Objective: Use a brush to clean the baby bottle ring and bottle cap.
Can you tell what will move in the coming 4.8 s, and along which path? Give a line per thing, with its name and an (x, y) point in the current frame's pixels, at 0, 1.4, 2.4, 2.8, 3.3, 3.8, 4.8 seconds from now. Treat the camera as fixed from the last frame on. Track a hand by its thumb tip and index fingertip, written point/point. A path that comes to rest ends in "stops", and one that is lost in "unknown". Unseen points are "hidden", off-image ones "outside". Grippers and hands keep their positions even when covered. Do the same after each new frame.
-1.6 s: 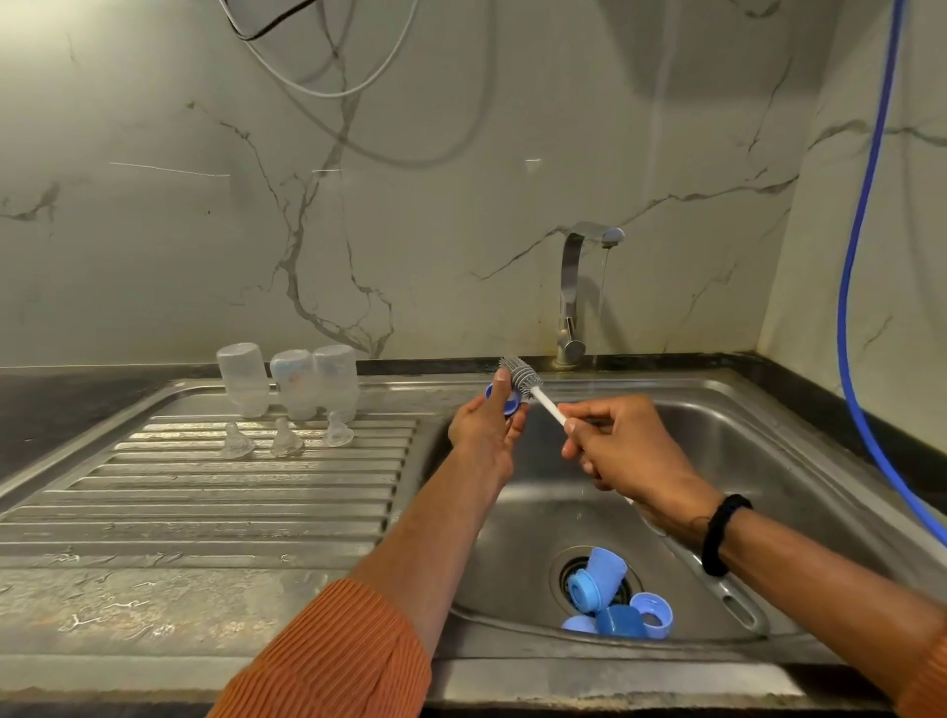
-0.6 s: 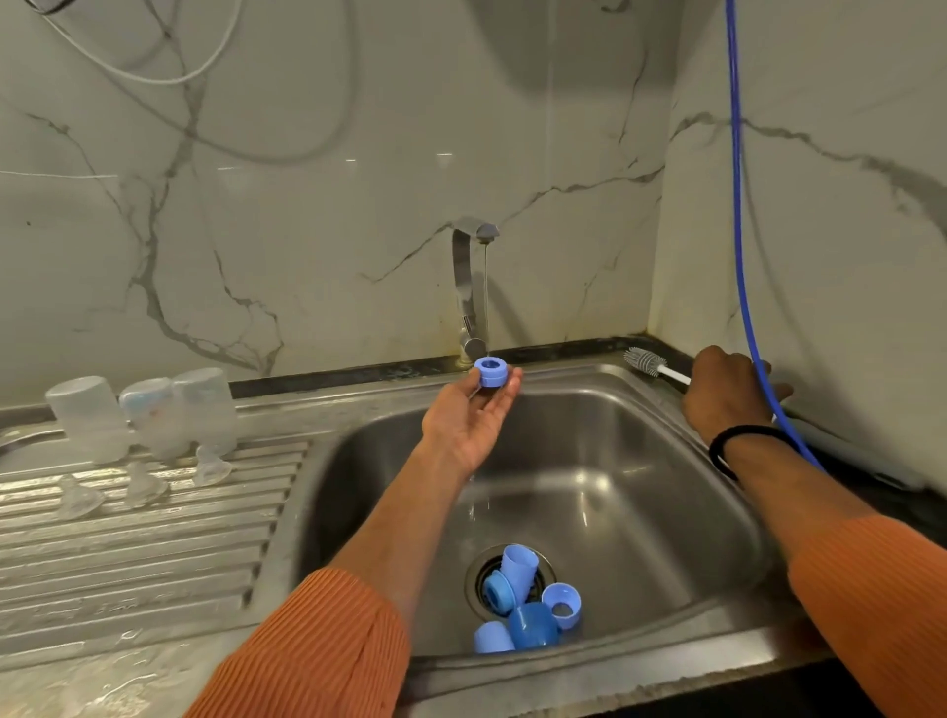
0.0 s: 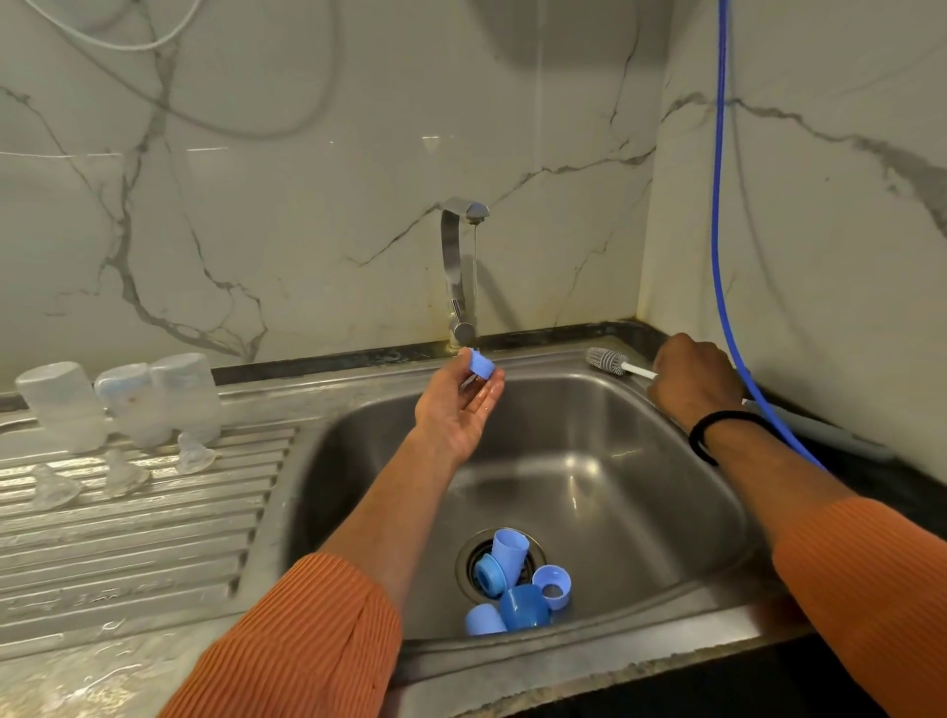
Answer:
grey and white bottle brush: (743, 404) (766, 403) (709, 401) stops
periwinkle bottle ring: (481, 364) (486, 361) (465, 377) (470, 383) (484, 382) (477, 372) (367, 424)
left hand: (476, 355)/(482, 365) (501, 373)/(451, 313) (475, 377)/(437, 322) (483, 386)/(445, 320) (494, 388)/(458, 321) (481, 376)/(481, 373) (337, 436)/(352, 419)
right hand: (667, 381)/(663, 372) (692, 371)/(685, 360) (456, 374)/(455, 389) (465, 375)/(462, 392) (483, 386)/(487, 390) (480, 368)/(475, 354) (362, 465)/(375, 422)

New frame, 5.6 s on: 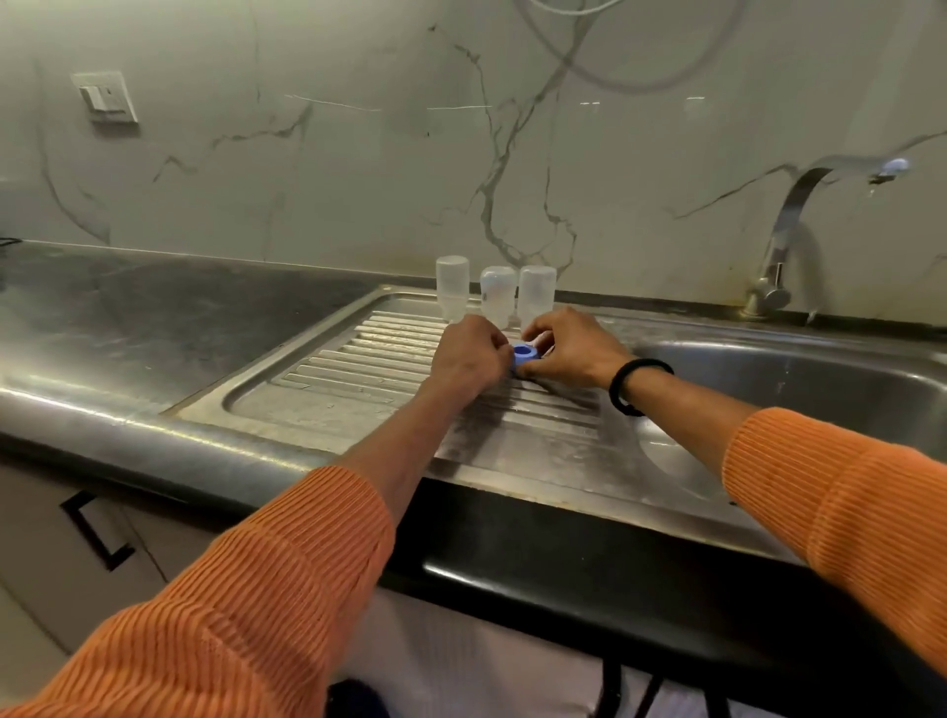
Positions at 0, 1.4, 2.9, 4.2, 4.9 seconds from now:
sky-blue bottle ring: hidden (751, 483) (809, 333) (730, 352) (738, 346)
left hand: (505, 350)/(507, 351) (738, 425)/(728, 418) (794, 332)/(811, 341) (726, 332)/(710, 341) (733, 337)/(738, 348)
right hand: (514, 371)/(527, 346) (765, 503)/(752, 467) (818, 335)/(815, 320) (893, 331)/(862, 320) (842, 370)/(808, 371)

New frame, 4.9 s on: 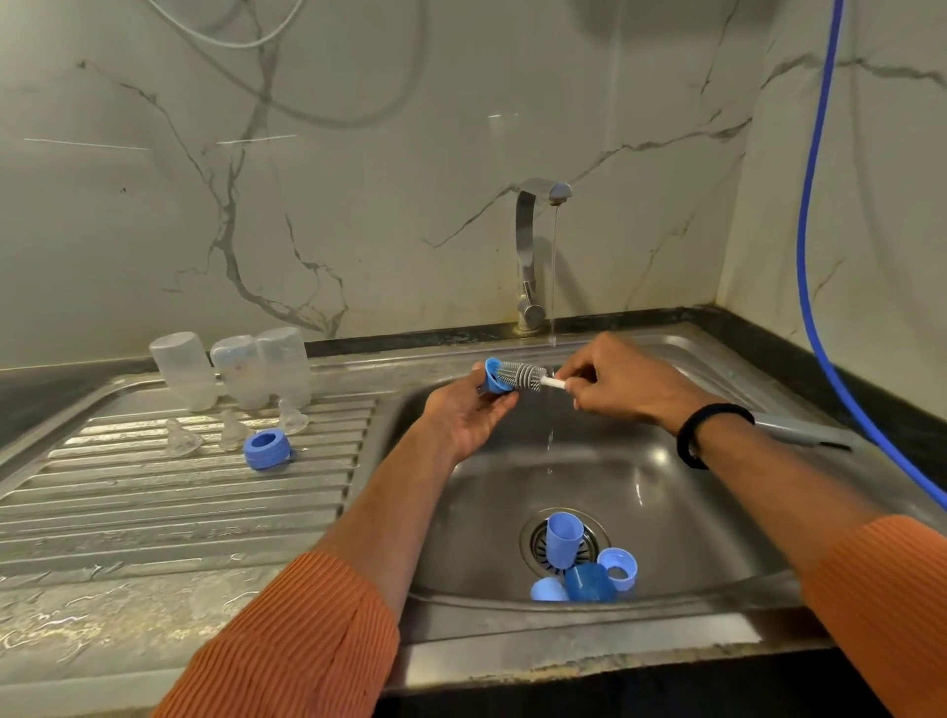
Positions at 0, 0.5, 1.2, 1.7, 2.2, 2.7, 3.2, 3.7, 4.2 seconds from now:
grey and white bottle brush: (673, 407) (686, 408) (673, 403) (676, 406) (676, 394) (672, 374) (634, 435) (636, 448) (644, 446)
sky-blue bottle ring: (496, 376) (509, 385) (493, 375) (502, 375) (503, 367) (492, 366) (471, 371) (478, 368) (500, 362)
left hand: (491, 367)/(502, 375) (501, 371)/(514, 382) (483, 366)/(499, 375) (489, 366)/(507, 373) (496, 351)/(507, 368) (485, 352)/(492, 365) (469, 352)/(473, 363) (475, 352)/(484, 360) (491, 352)/(502, 358)
right hand: (577, 385)/(554, 391) (569, 393)/(547, 384) (556, 382)/(533, 369) (560, 379)/(535, 370) (552, 377)/(544, 370) (555, 373)/(545, 356) (530, 380)/(524, 378) (532, 377)/(527, 381) (554, 373)/(544, 383)

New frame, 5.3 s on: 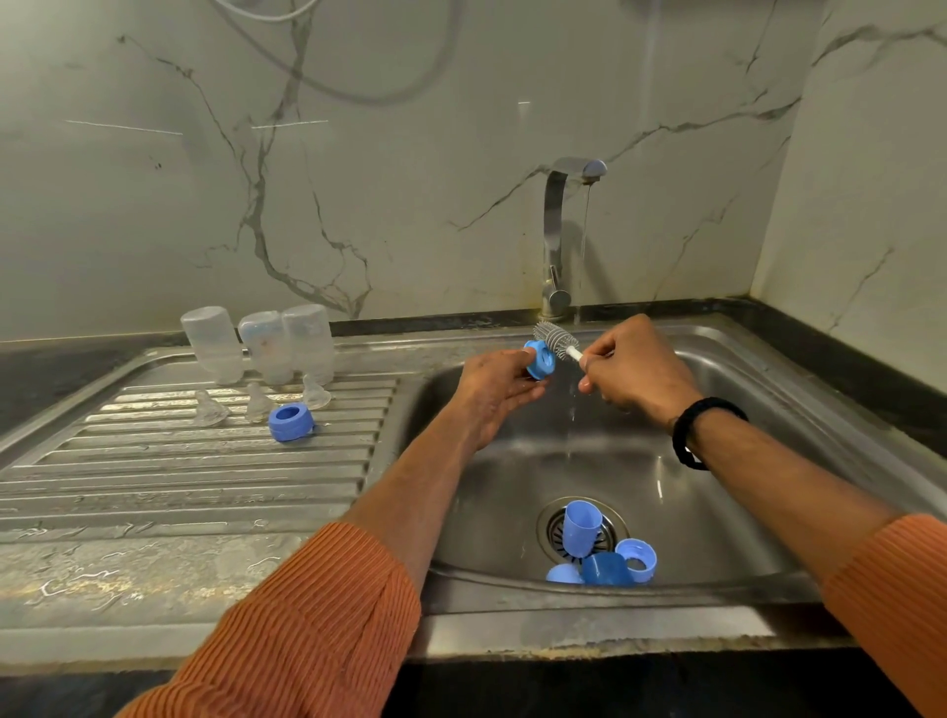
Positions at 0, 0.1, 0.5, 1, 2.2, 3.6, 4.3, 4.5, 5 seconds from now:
grey and white bottle brush: (681, 429) (682, 430) (684, 437) (695, 427) (654, 424) (912, 390) (920, 392) (904, 385) (904, 385)
sky-blue bottle ring: (539, 358) (539, 361) (521, 350) (511, 352) (504, 351) (544, 376) (544, 383) (546, 378) (575, 360)
left hand: (531, 355)/(534, 357) (530, 354)/(534, 359) (509, 341)/(516, 347) (502, 341)/(507, 352) (495, 339)/(506, 345) (550, 354)/(533, 361) (549, 364)/(536, 366) (549, 370)/(540, 367) (563, 360)/(577, 352)
right hand: (598, 365)/(583, 380) (601, 366)/(586, 383) (591, 376)/(577, 389) (583, 387)/(571, 397) (559, 363)/(552, 368) (828, 345)/(822, 328) (823, 342)/(815, 332) (750, 320)/(740, 317) (576, 358)/(577, 349)

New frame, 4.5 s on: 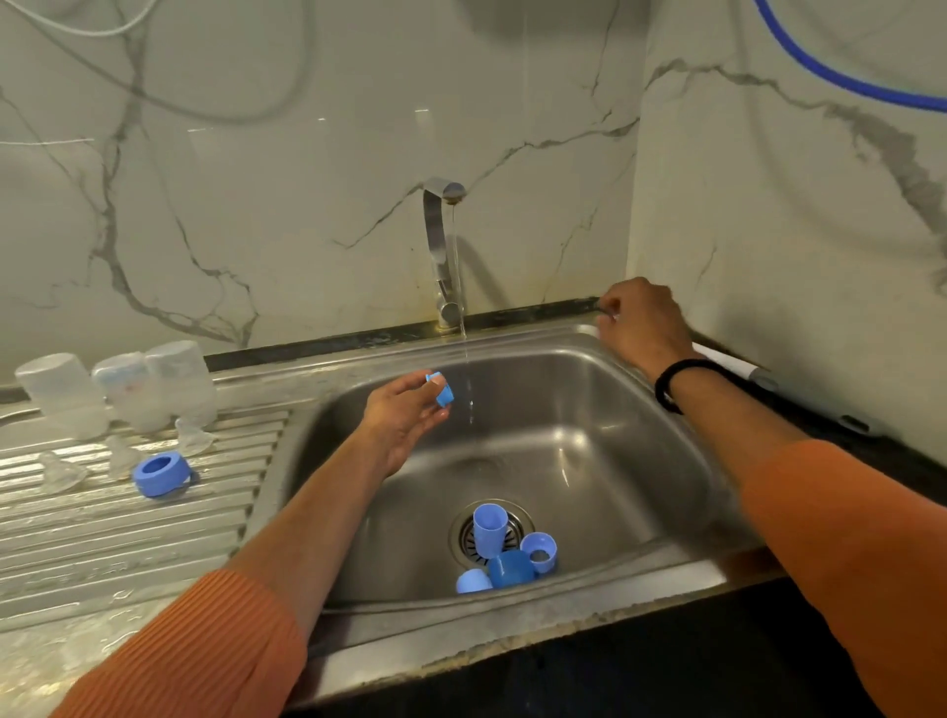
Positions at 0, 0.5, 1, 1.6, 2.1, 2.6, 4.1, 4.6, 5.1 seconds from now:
sky-blue bottle ring: (441, 389) (468, 369) (473, 356) (456, 342) (468, 338) (461, 347) (449, 356) (316, 387) (74, 475)
left hand: (441, 382)/(435, 379) (455, 371)/(469, 361) (467, 347)/(472, 368) (454, 332)/(462, 344) (450, 343)/(460, 333) (448, 346)/(465, 353) (438, 365)/(439, 346) (308, 393)/(292, 383) (21, 472)/(45, 474)
right hand: (611, 318)/(604, 316) (467, 367)/(469, 358) (463, 368)/(461, 349) (455, 335)/(450, 335) (459, 352)/(455, 334) (459, 360)/(446, 337) (463, 373)/(456, 358) (319, 413)/(323, 376) (54, 496)/(74, 447)

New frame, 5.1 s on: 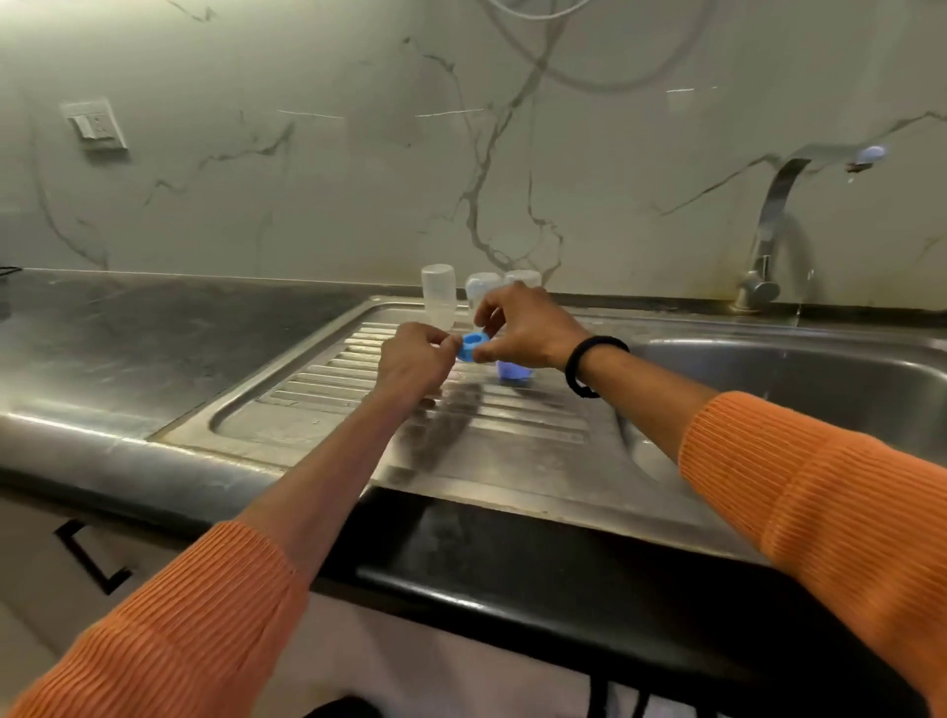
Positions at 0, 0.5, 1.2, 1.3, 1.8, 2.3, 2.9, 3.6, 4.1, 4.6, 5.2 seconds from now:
sky-blue bottle ring: (473, 346) (467, 369) stops
light periwinkle bottle ring: (841, 550) (841, 550) (841, 550) (841, 550) (837, 556) (801, 427) (792, 342) (784, 339) stops
left hand: (458, 333)/(459, 341) (457, 340)/(444, 336) (789, 468)/(767, 468) (775, 481)/(760, 488) (757, 502)/(738, 501) (761, 425)/(760, 427) (768, 348)/(772, 357) (766, 334)/(771, 337) (759, 335)/(774, 331) (758, 325)/(757, 337) (765, 327)/(778, 337)
right hand: (473, 355)/(483, 327) (496, 342)/(489, 335) (817, 527)/(819, 503) (815, 532)/(823, 524) (829, 551)/(836, 532) (805, 438)/(822, 431) (799, 355)/(800, 345) (778, 342)/(775, 341) (773, 341)/(788, 334) (776, 348)/(786, 343) (774, 366)/(764, 344)

